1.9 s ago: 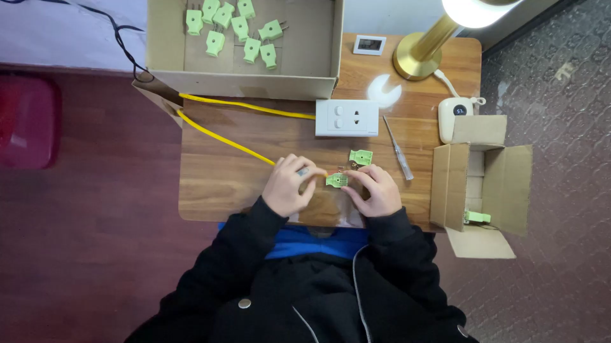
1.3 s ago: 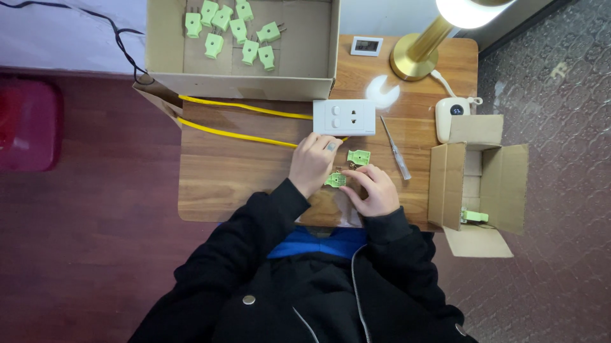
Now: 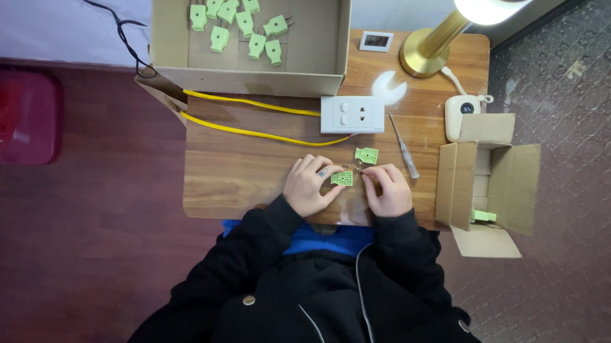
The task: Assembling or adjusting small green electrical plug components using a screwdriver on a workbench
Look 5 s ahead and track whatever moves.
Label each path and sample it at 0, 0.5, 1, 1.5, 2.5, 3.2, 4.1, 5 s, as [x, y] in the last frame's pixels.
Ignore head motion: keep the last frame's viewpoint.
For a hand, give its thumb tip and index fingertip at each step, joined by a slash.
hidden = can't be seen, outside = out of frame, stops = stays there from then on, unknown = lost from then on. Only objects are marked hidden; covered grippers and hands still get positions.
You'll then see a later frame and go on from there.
small metal prong: [360, 171] [359, 170] [352, 181] [350, 182] [355, 181] [354, 182] hidden [358, 181]
small metal prong: [359, 164] [359, 164] [359, 164] [359, 164] [363, 166] [356, 175] [352, 176] [358, 176]
right hand: [363, 176]/[363, 172] [362, 174]/[363, 173] [352, 183]/[353, 180] [352, 183]/[352, 181] [369, 167]/[370, 169] [356, 174]/[358, 175] [351, 181]/[351, 174] [370, 162]/[367, 156]

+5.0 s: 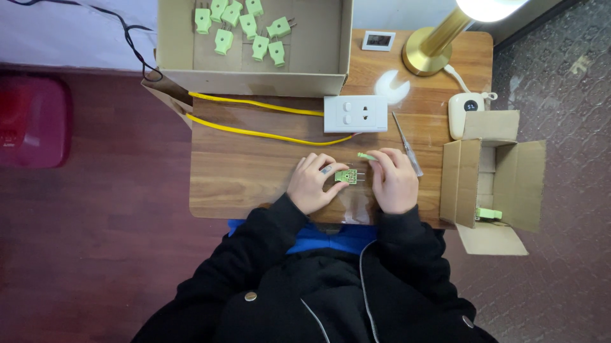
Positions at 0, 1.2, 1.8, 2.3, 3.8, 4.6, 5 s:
green plug cover half: [367, 156] [371, 161] [348, 176] stops
left hand: [347, 184]/[345, 169] [345, 184]/[346, 167] [342, 187]/[344, 165] [342, 186]/[344, 167] [337, 173]/[335, 173] [331, 168]/[326, 167] [333, 167]/[327, 167]
right hand: [373, 160]/[369, 155] [370, 170]/[378, 155] [350, 186]/[352, 170] stops

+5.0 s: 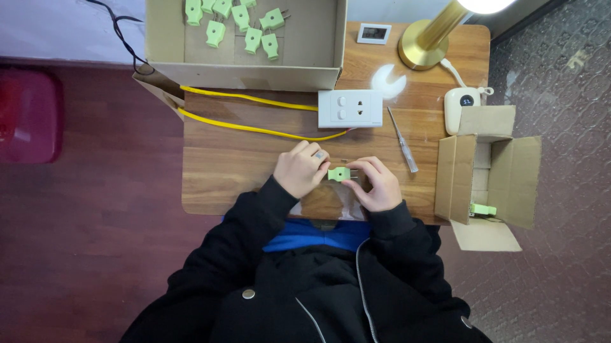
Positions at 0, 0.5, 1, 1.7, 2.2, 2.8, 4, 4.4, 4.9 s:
green plug base half: [339, 175] [344, 175] [342, 175] [340, 174] [334, 145] [337, 148] stops
green plug cover half: [339, 173] [345, 173] [342, 173] [340, 172] [334, 144] [337, 147] stops
clear-handled screwdriver: [403, 142] [403, 142] [403, 142] [403, 142] [403, 142] [403, 142] [403, 142] [405, 145] [407, 159]
left hand: [329, 164]/[322, 163] [343, 177]/[336, 174] [336, 183]/[332, 178] [332, 179]/[338, 173] [324, 151]/[330, 142] [334, 155]/[335, 145] stops
right hand: [344, 180]/[348, 166] [344, 180]/[348, 167] [343, 180]/[348, 166] [346, 179]/[351, 163] [353, 164]/[352, 161] [352, 160]/[355, 162] [357, 156]/[367, 151] [406, 161]/[416, 160] [416, 175]/[419, 174]

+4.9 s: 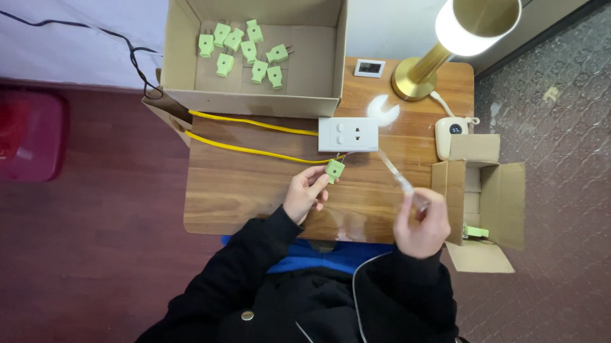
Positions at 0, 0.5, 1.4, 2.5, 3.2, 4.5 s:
clear-handled screwdriver: [400, 178] [364, 193] stops
right hand: [409, 194]/[412, 193] [378, 204]/[378, 199] [370, 201]/[370, 191] [376, 199]/[372, 186] [374, 199]/[373, 186] [369, 209]/[373, 198]

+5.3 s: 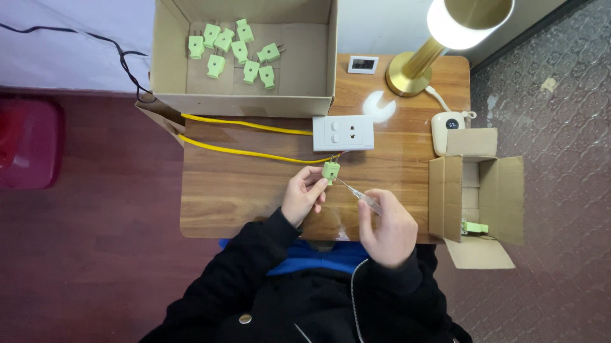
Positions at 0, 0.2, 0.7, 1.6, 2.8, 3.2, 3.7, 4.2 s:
clear-handled screwdriver: [359, 194] [359, 194] [359, 193] [358, 194] [357, 193] [362, 192] [359, 192] [403, 181]
right hand: [362, 201]/[365, 196] [366, 203]/[368, 199] [367, 198]/[372, 206] [364, 202]/[368, 203] [363, 199]/[367, 202] [368, 197]/[374, 200] [364, 196]/[369, 201] [410, 192]/[417, 191]

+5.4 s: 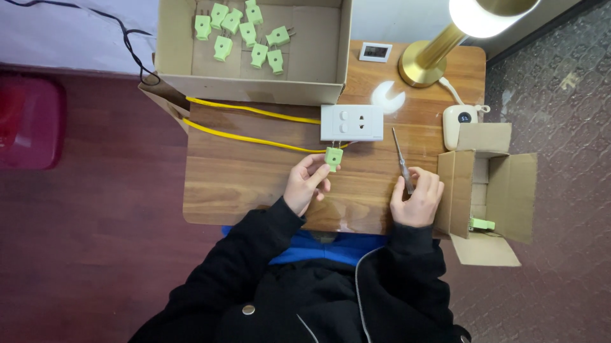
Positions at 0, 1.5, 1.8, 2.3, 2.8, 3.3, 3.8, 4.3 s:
green plug base half: [333, 158] hidden hidden [509, 200] stops
green plug cover half: [333, 158] hidden hidden [509, 200] stops
clear-handled screwdriver: [403, 163] [413, 146] stops
green two-pin plug: [278, 36] [278, 36] [278, 36] [278, 36] [278, 36] [278, 36] [298, 51] [325, 72]
left hand: [329, 165]/[331, 157] [433, 103]/[437, 100] [432, 101]/[439, 98] [405, 113]/[402, 108] [318, 154]/[320, 145] [279, 21]/[281, 25] [282, 33]/[277, 24] [324, 95]/[321, 56]
right hand: [402, 179]/[410, 171] [409, 139]/[414, 129] [388, 114]/[391, 106] [392, 111]/[389, 106] [413, 151]/[417, 143] [416, 168]/[418, 162] [413, 169]/[414, 163] [407, 169]/[410, 162]

